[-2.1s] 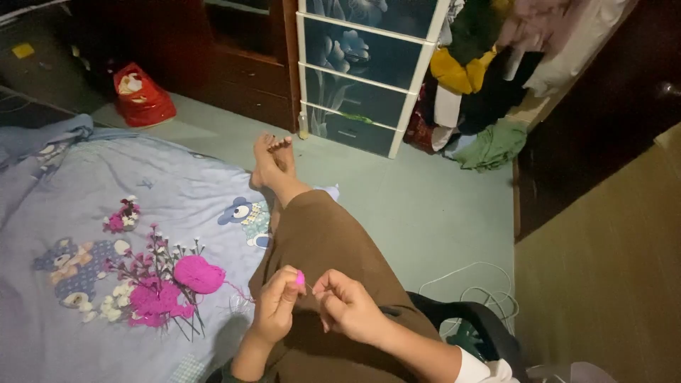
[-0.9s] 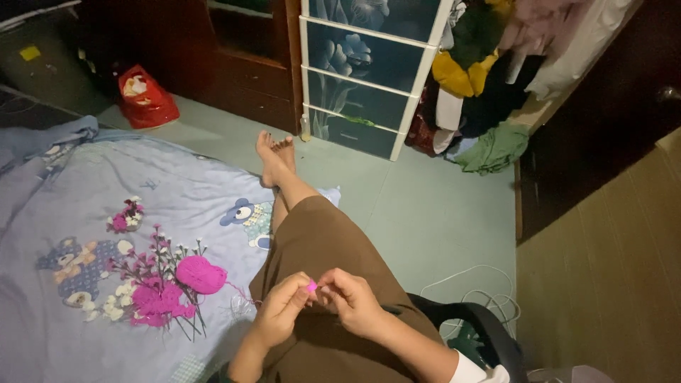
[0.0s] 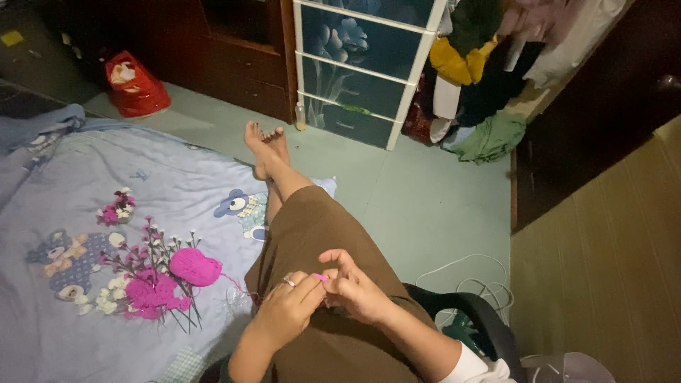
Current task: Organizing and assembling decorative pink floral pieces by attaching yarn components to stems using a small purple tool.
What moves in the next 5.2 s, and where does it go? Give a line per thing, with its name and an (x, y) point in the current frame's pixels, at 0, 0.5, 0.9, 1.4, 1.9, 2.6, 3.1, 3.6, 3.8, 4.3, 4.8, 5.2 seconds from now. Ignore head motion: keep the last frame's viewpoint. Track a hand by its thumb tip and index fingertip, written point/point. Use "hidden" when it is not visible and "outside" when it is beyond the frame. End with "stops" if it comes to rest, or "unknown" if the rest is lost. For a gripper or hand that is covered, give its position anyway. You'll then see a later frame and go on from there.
small pink crochet flower: (320, 278) (340, 293) (324, 294) (305, 296) (298, 306) (299, 308) (304, 315) (306, 318) (306, 320) (309, 321) (311, 323) (308, 314)
thin metal wire: hidden hidden hidden hidden (311, 277) (309, 279) (318, 288) (322, 292) (324, 295) (327, 297) (322, 297) (311, 285)
black pliers: hidden hidden hidden (353, 313) (352, 311) (350, 296) (337, 309) (336, 308) (336, 310) (338, 316) (339, 319) (336, 308)
left hand: (312, 289)/(318, 293) (325, 303)/(333, 306) (336, 315)/(340, 320) (298, 305)/(307, 299) (292, 303)/(303, 318) (290, 308)/(301, 320) (298, 315)/(306, 328) (299, 318)/(309, 326) (299, 320)/(306, 329) (304, 318)/(310, 338) (306, 320)/(311, 337) (301, 316)/(313, 321)
right hand: (327, 283)/(322, 264) (349, 302)/(355, 307) (357, 308)/(362, 317) (386, 275)/(384, 277) (369, 321)/(369, 311) (358, 308)/(353, 330) (336, 324)/(361, 322) (333, 327)/(350, 323) (332, 328)/(356, 321) (335, 330)/(361, 324) (335, 331)/(364, 330) (333, 322)/(357, 325)

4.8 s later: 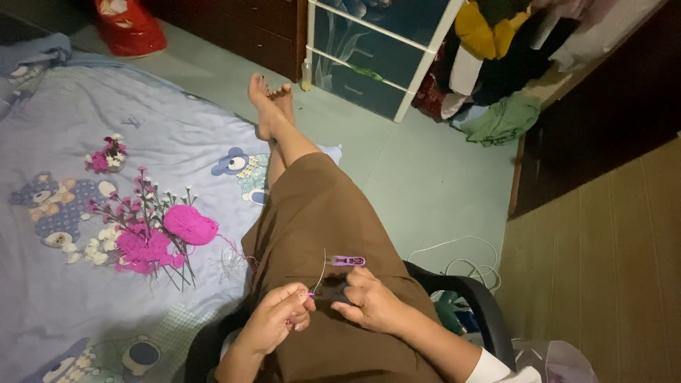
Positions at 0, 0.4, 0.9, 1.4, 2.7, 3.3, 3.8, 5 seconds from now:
small pink crochet flower: (310, 295) (308, 286) (310, 285) (312, 293) (307, 305) (301, 284) (300, 286) (310, 296)
thin metal wire: (323, 270) (313, 257) hidden hidden (319, 279) (324, 281) (329, 283) (321, 282)
black pliers: (339, 294) (337, 283) (337, 286) (342, 279) (351, 271) (337, 285) (338, 292) (351, 275)
left hand: (305, 292)/(309, 309) (301, 287)/(312, 293) (304, 293)/(310, 294) (304, 289)/(314, 302) (303, 299)/(295, 313) (305, 291)/(306, 288) (305, 292)/(304, 295) (305, 287)/(301, 307)
right hand: (334, 305)/(362, 305) (333, 296)/(356, 301) (334, 298)/(360, 305) (344, 294)/(366, 288) (356, 277)/(380, 286) (335, 299)/(364, 305) (334, 304)/(367, 307) (349, 286)/(381, 290)

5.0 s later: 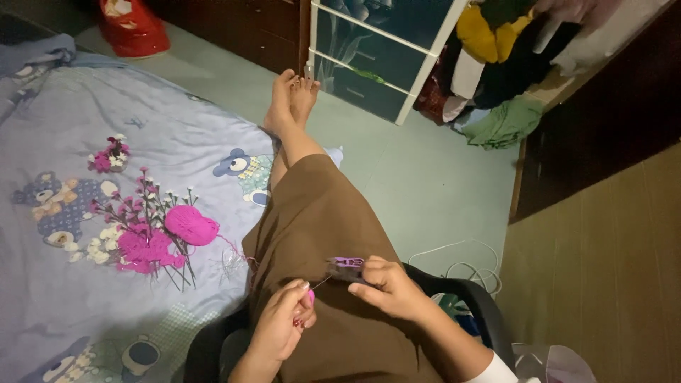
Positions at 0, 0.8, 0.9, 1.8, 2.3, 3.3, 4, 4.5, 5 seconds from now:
black pliers: (352, 274) (347, 273) (348, 271) (340, 291) (341, 292) (345, 279) (369, 274) (368, 275) hidden
left hand: (306, 286)/(302, 306) (301, 292)/(292, 312) (302, 286)/(294, 310) (304, 289)/(307, 307) (305, 289)/(305, 310) (282, 262)/(289, 275) (233, 289)/(222, 283) (197, 296)/(201, 289) (258, 258)/(253, 249)
right hand: (350, 286)/(382, 291) (344, 283)/(376, 288) (344, 282)/(374, 288) (337, 302)/(367, 302) (338, 303)/(369, 304) (342, 292)/(366, 295) (371, 288)/(384, 276) (376, 286)/(387, 276) (326, 281)/(328, 275)

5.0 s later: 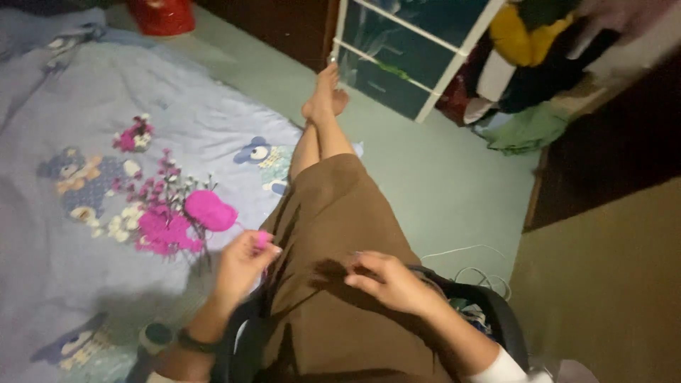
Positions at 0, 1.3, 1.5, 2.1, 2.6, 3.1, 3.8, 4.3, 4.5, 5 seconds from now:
small pink crochet flower: (262, 240) (347, 242) (355, 249) (354, 252) (355, 253) (362, 261) (362, 259) (364, 259) (362, 258) (362, 251)
thin metal wire: hidden (366, 254) (368, 243) (367, 246) (367, 251) (374, 259) (375, 253) (374, 239) (373, 233) (372, 219)
left hand: (277, 249)/(271, 239) (334, 227)/(335, 251) (343, 233)/(345, 259) (344, 233)/(342, 260) (344, 234)/(342, 259) (354, 240)/(350, 266) (354, 239)/(350, 266) (355, 239)/(353, 265) (355, 238)/(353, 264) (346, 238)/(357, 258)
right hand: (347, 279)/(348, 273) (382, 258)/(377, 258) (384, 253)/(377, 248) (381, 253)/(375, 251) (378, 255)/(372, 253) (384, 254)/(376, 258) (385, 248)/(379, 250) (385, 251)/(378, 251) (384, 249)/(379, 250) (381, 253)/(377, 257)

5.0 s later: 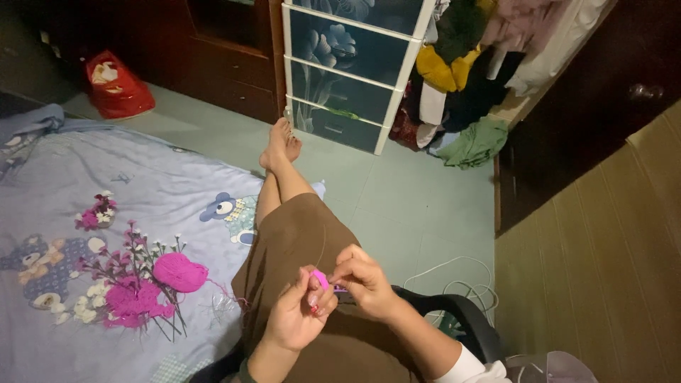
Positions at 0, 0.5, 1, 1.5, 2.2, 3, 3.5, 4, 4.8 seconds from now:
small pink crochet flower: (319, 279) (324, 280) (322, 272) (324, 287) (333, 276) (327, 296) hidden hidden hidden
thin metal wire: (322, 247) (323, 249) (323, 251) hidden hidden hidden hidden (282, 297) hidden
left hand: (303, 270)/(315, 286) (308, 273)/(318, 290) (310, 270)/(319, 280) (300, 270)/(317, 304) (307, 300)/(315, 270) (346, 323)/(333, 270) (341, 316)/(331, 316) (322, 311)/(325, 315) (303, 297)/(319, 308)
right hand: (337, 277)/(333, 281) (328, 291)/(326, 276) (332, 284)/(329, 283) (334, 287)/(333, 291) (350, 277)/(345, 276) (339, 298)/(341, 298) (345, 307)/(348, 312) (345, 305)/(345, 311) (371, 316)/(375, 300)

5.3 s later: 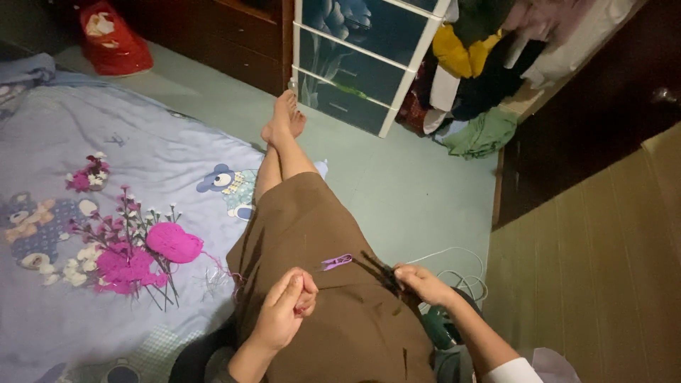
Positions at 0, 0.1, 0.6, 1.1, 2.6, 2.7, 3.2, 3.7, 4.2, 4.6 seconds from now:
black pliers: (386, 274) (387, 263) (334, 287) (329, 286) (336, 294) (336, 294) (336, 300) (335, 302) (335, 300) (332, 292)
thin metal wire: hidden hidden hidden hidden (323, 285) (323, 285) (322, 289) (322, 295) (322, 301) (324, 283)
left hand: (299, 277)/(311, 295) (299, 277)/(313, 293) (291, 279)/(294, 279) (300, 279)/(298, 278) (298, 300)/(283, 311) (298, 301)/(283, 311) (300, 307)/(289, 325) (301, 307)/(291, 324) (300, 307)/(295, 321) (300, 292)/(302, 284)
right hand: (396, 271)/(405, 288) (401, 270)/(399, 285) (336, 297)/(352, 312) (334, 299)/(357, 314) (335, 314)/(358, 312) (336, 314)/(359, 313) (336, 319)/(359, 314) (335, 319)/(360, 316) (336, 318)/(361, 316) (334, 307)/(349, 316)

